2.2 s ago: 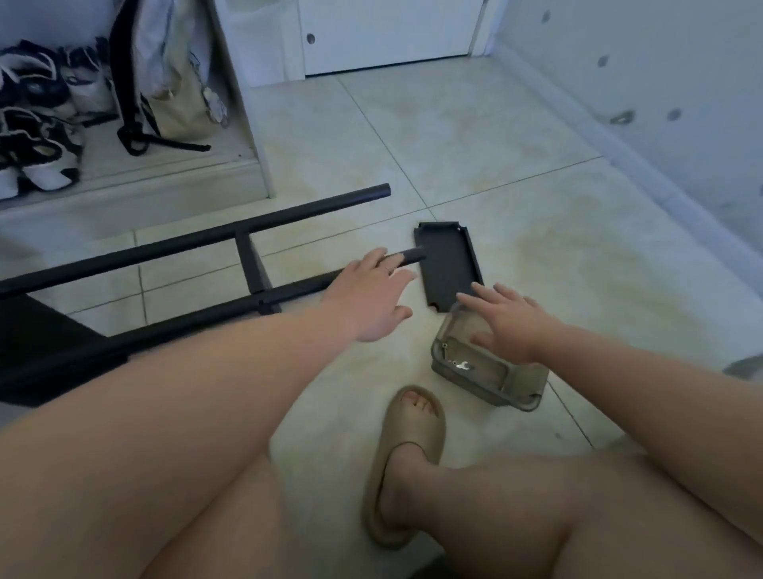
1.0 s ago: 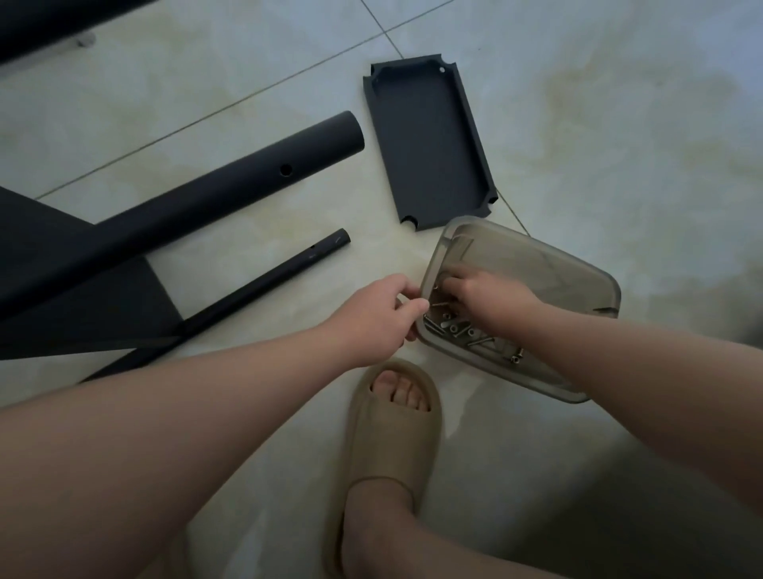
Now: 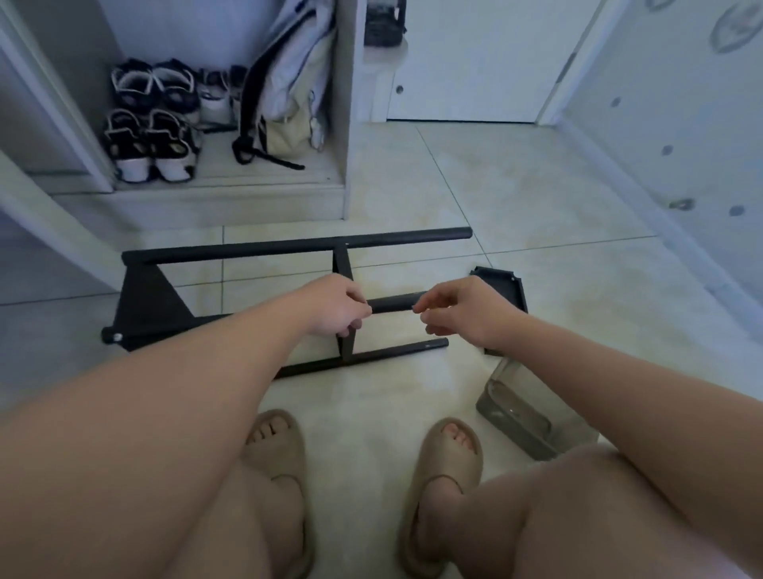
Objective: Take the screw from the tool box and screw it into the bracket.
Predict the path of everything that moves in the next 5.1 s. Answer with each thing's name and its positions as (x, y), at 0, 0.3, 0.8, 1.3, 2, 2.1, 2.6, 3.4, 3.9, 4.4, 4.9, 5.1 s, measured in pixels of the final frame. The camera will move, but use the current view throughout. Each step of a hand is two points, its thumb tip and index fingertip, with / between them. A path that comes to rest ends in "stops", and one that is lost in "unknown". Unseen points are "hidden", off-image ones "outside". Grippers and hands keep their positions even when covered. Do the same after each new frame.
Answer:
black metal shelf rack frame: (304, 281) (304, 281) (309, 294) (318, 301) (325, 304) (325, 305) (328, 309) (328, 312) (301, 292) stops
silver screw: (423, 318) (394, 314) (353, 308) (348, 313) (349, 308) (349, 307) (349, 307) hidden hidden (353, 309) stops
left hand: (367, 307)/(367, 315) (321, 294)/(324, 302) (337, 284)/(325, 307) (344, 292)/(338, 309) (347, 288)/(340, 308) (346, 288)/(341, 308) (346, 288)/(340, 305) (346, 289)/(333, 301) (357, 294)/(353, 265) (500, 350)/(503, 309) (503, 380)/(491, 355) (494, 378)/(489, 381)
right hand: (425, 316)/(418, 317) (388, 309)/(382, 312) (369, 313)/(367, 310) (359, 316)/(354, 319) (358, 313)/(357, 311) (356, 315)/(357, 312) (357, 313)/(357, 312) (353, 304)/(363, 298) (395, 323)/(389, 292) (536, 375)/(534, 326) (525, 401)/(517, 374) (506, 402)/(499, 380)

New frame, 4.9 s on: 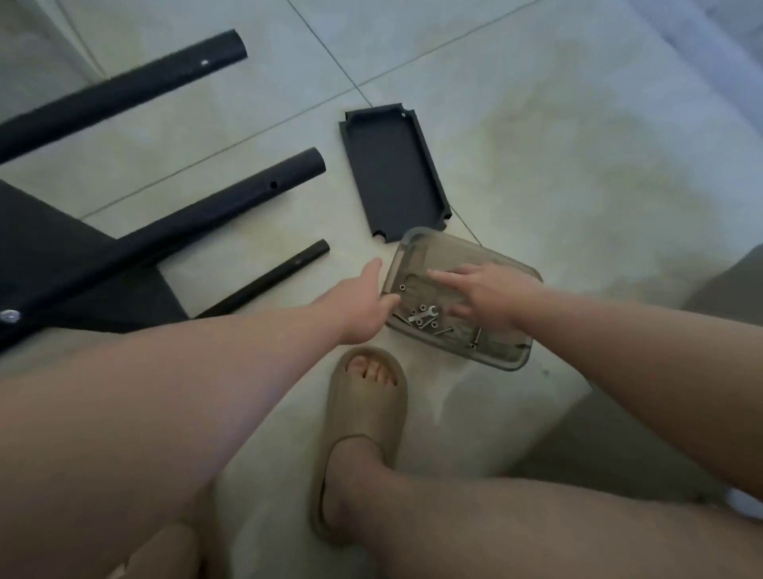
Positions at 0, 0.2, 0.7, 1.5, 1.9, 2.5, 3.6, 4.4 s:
black metal shelf rack frame: (83, 239) (83, 239) (83, 239) (83, 239) (83, 239) (83, 239) (189, 298) (199, 305)
silver screw: (10, 316) (10, 316) (10, 316) (10, 316) (10, 316) (10, 316) hidden (76, 463)
small silver nut: (403, 288) (403, 288) hidden hidden (244, 245) outside hidden hidden
left hand: (398, 295)/(378, 257) (390, 289)/(389, 293) (392, 289)/(393, 295) (342, 278)/(338, 293) (163, 226)/(217, 278) outside (77, 373)/(87, 403) (78, 385)/(117, 391)
right hand: (438, 307)/(424, 268) (422, 305)/(410, 276) (408, 288)/(410, 288) (408, 272)/(413, 269) (261, 258)/(263, 239) outside (64, 459)/(86, 435) (58, 476)/(47, 294)

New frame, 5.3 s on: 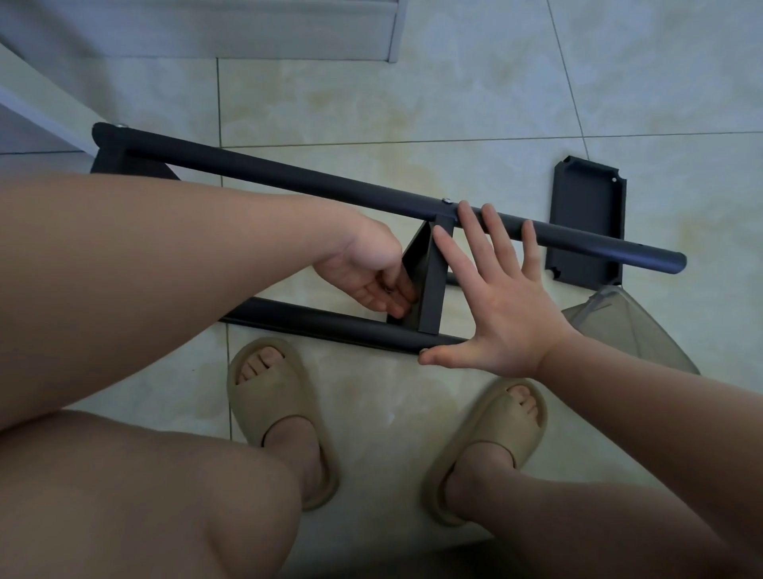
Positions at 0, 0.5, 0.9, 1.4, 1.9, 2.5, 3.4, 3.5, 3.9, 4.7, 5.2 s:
black metal shelf rack frame: (393, 263) (393, 262) (393, 261) (393, 268) (389, 275) stops
left hand: (386, 282)/(413, 299) (411, 292)/(417, 300) (415, 294)/(407, 301) (410, 316)/(416, 324) (418, 321)/(421, 329) stops

